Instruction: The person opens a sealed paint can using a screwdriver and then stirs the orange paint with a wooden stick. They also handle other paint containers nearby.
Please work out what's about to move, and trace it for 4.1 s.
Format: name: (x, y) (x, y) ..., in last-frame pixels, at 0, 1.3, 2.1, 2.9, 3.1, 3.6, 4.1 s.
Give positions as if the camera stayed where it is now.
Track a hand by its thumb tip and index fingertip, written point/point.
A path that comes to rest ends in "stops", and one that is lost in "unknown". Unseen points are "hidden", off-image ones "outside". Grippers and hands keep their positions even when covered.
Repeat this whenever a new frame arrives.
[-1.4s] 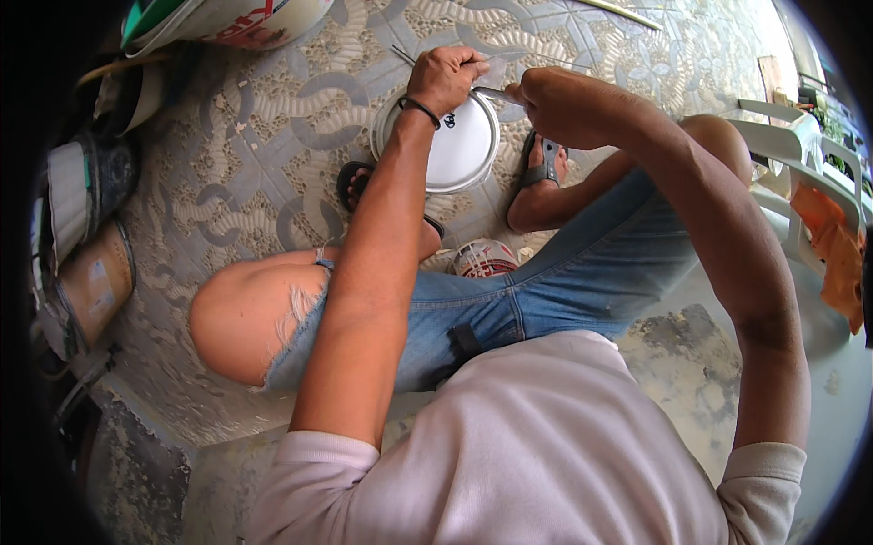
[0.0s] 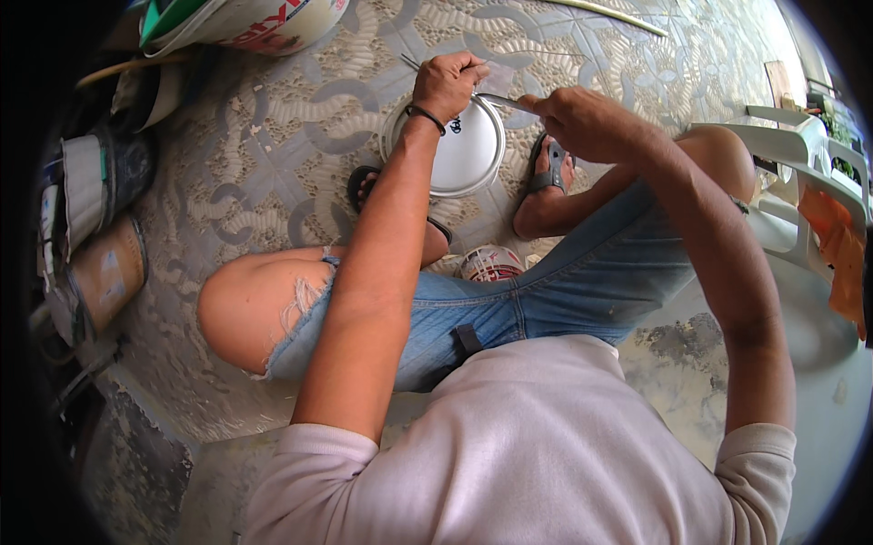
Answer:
knife with wooden handle: (510, 102) (503, 102) (525, 112) (514, 106) (523, 114) (526, 105) (527, 100)
left hand: (484, 69)/(481, 70) (486, 62)/(482, 63) (486, 71)/(482, 74) (497, 75)/(490, 75) (502, 71)/(494, 71) (485, 65)/(479, 69) (465, 83)/(468, 72)
right hand: (553, 119)/(523, 103) (529, 119)/(518, 111) (554, 150)/(532, 119) (563, 140)/(535, 113) (559, 159)/(535, 123) (585, 178)/(594, 155) (518, 110)/(543, 99)

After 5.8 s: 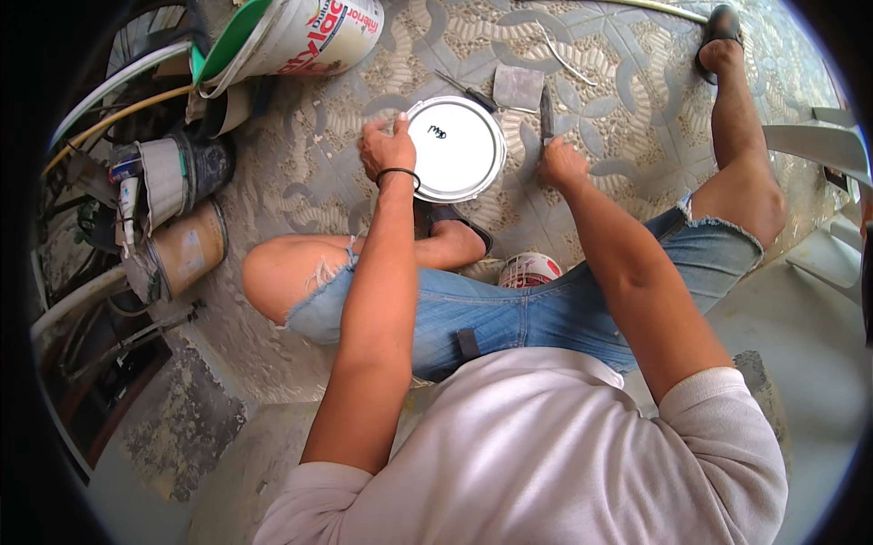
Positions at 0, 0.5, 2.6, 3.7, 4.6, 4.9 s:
knife with wooden handle: (547, 131) (544, 121) (534, 100) (480, 87) (487, 94) (437, 90)
left hand: (396, 118)/(383, 125) (420, 166)/(405, 166) (439, 98)/(432, 92) (440, 89)/(439, 86) (438, 91)/(434, 88) (437, 81)/(437, 81)
right hand: (544, 164)/(558, 151) (466, 112)/(476, 99) (553, 144)/(564, 133) (523, 106)/(523, 96) (534, 123)/(508, 98) (483, 110)/(487, 114)

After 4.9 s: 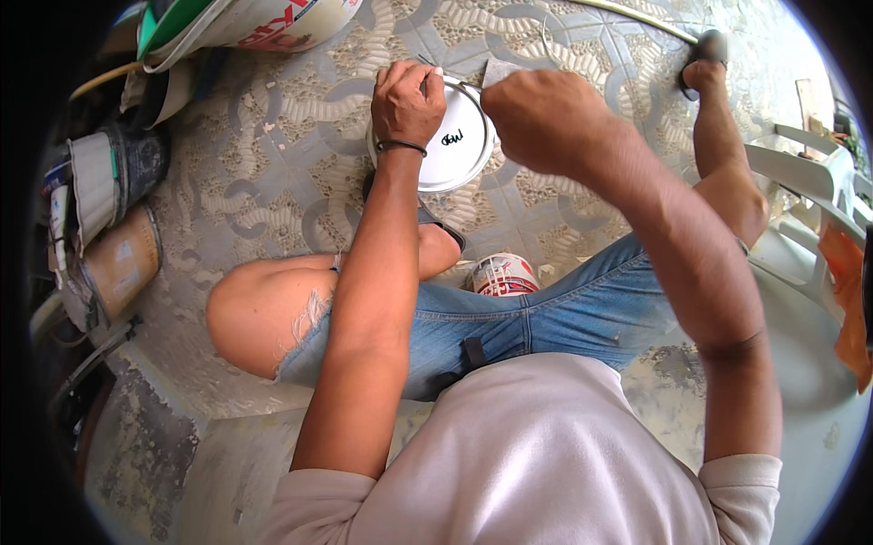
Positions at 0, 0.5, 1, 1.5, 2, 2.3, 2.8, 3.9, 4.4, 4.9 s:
knife with wooden handle: (473, 87) (531, 79) (525, 89) (506, 109) (505, 89) (524, 81) (508, 113) (508, 105) (527, 78) (522, 91)
left hand: (437, 70)/(434, 69) (442, 72)/(438, 68) (413, 99)/(419, 83) (392, 111)/(401, 96) (392, 100)/(402, 90) (392, 98)/(402, 87) (394, 92)/(406, 79) (398, 90)/(407, 79) (398, 89)/(408, 78) (400, 94)/(399, 77)
right hand: (515, 118)/(513, 121) (556, 83)/(542, 78) (554, 93)/(532, 93) (564, 161)/(530, 105) (555, 112)/(531, 82) (550, 81)/(531, 75) (562, 166)/(529, 110) (558, 146)/(530, 102) (554, 84)/(532, 75) (555, 90)/(529, 87)

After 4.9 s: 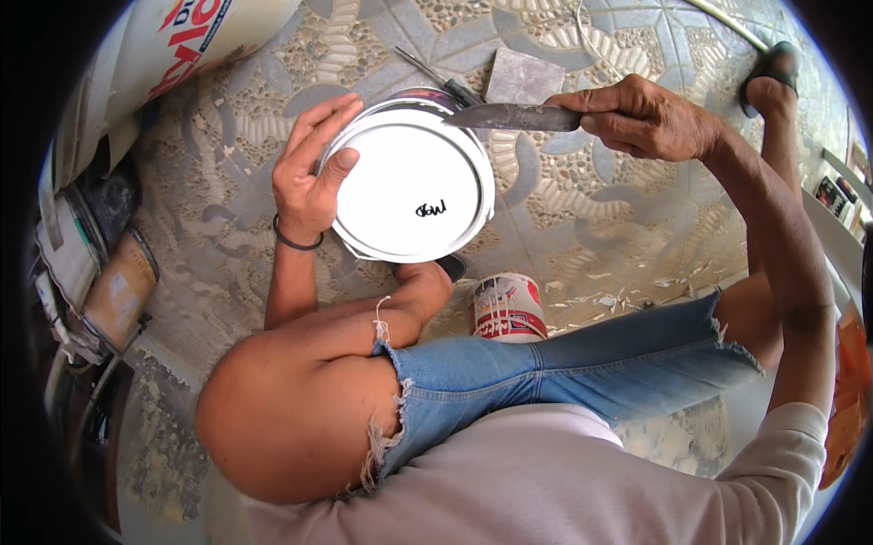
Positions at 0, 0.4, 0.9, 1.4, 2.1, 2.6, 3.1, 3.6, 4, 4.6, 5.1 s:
paint can with white lid: (409, 184) (408, 182) (395, 199) (389, 205) (411, 182) (407, 182) (390, 199) (409, 196) (409, 183) stops
knife with wooden handle: (543, 119) (517, 161) (411, 209) (344, 360) (529, 82) (516, 86) (508, 75) (499, 63) (491, 53) stops
left hand: (360, 142)/(358, 106) (404, 147)/(403, 107) (446, 120)/(459, 119) (427, 107)/(437, 109) (404, 111)/(413, 95) (393, 115)/(397, 94) (443, 132)/(451, 115) (444, 106)/(443, 97) (461, 72)/(467, 61) stops
right hand: (591, 126)/(553, 110) (589, 226)/(551, 147) (423, 186)/(454, 83) unknown

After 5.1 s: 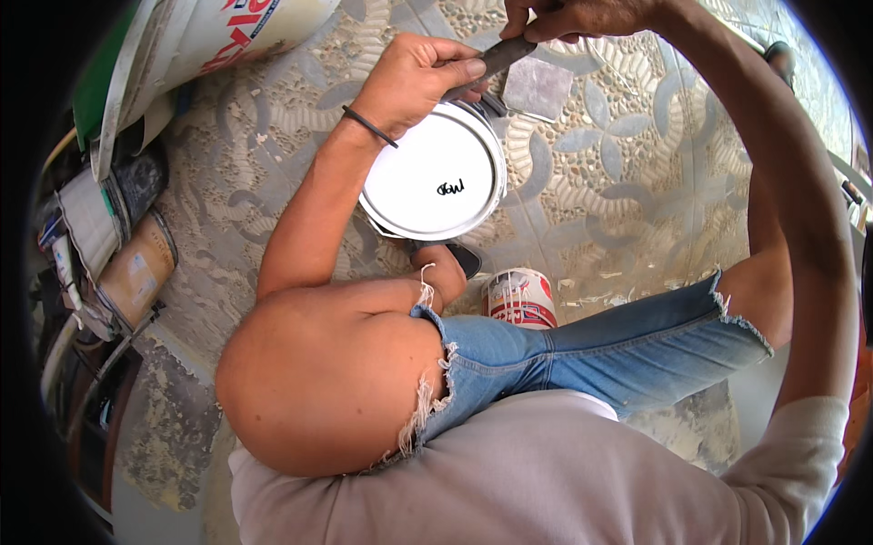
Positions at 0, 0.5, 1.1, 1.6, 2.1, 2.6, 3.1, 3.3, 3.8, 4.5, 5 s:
knife with wooden handle: (502, 56) (496, 69) (503, 59) (505, 64) (479, 73) (506, 73) (484, 80) (514, 64) (502, 80) (492, 50) (468, 84)
left hand: (482, 70)/(486, 69) (464, 87)/(469, 84) (443, 90)/(446, 86) (431, 103)/(440, 88) (444, 90)/(454, 78) (444, 109)/(442, 98) (441, 93)/(449, 81) (450, 91)/(459, 78) (441, 109)/(433, 96) (444, 101)/(454, 77) (434, 109)/(449, 91)
right hand: (537, 41)/(515, 43) (550, 46)/(538, 47) (533, 48)/(522, 50) (541, 46)/(529, 49) (536, 42)/(533, 44) (540, 57)/(529, 58) (553, 54)/(543, 58) (554, 54)/(543, 54) (535, 65)/(523, 66) (532, 24)/(519, 25) (508, 44)/(517, 37)

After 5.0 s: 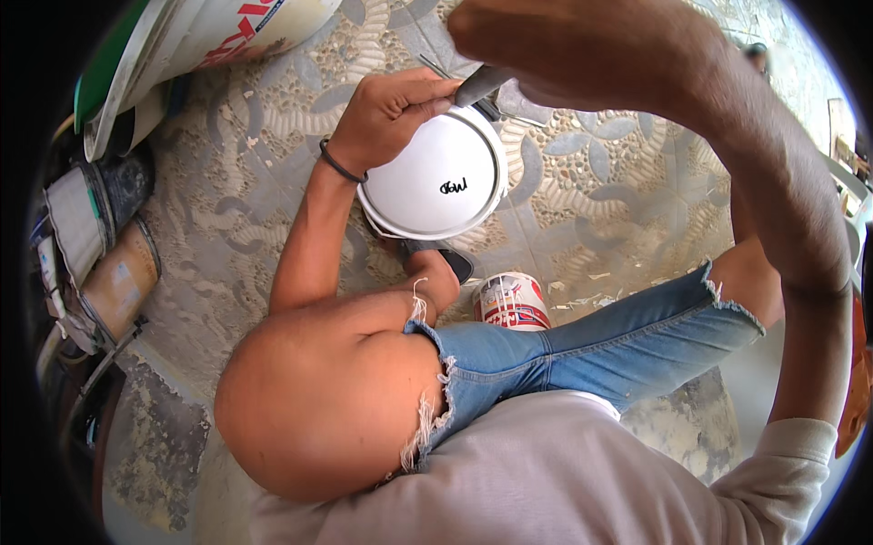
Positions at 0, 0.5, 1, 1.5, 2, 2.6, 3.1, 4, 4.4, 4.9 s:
knife with wooden handle: (486, 80) (514, 82) (522, 73) (516, 140) (508, 145) (522, 110) (536, 118) (552, 140) (546, 173) (537, 188)
left hand: (440, 107)/(456, 90) (459, 104)/(473, 87) (461, 105)/(468, 92) (460, 115)/(473, 105) (455, 116)/(453, 100) (464, 93)/(444, 96) (475, 93)/(443, 96) (483, 95)/(447, 100) (476, 93)/(438, 98) (420, 62)/(393, 81)
right hand: (527, 45)/(535, 39) (545, 68)/(534, 69) (555, 61)/(551, 64) (562, 208)/(537, 152) (567, 212)/(528, 155) (547, 114)/(524, 105) (585, 137)/(558, 104) (583, 147)/(558, 131) (585, 189)/(571, 160) (564, 213)/(556, 182)

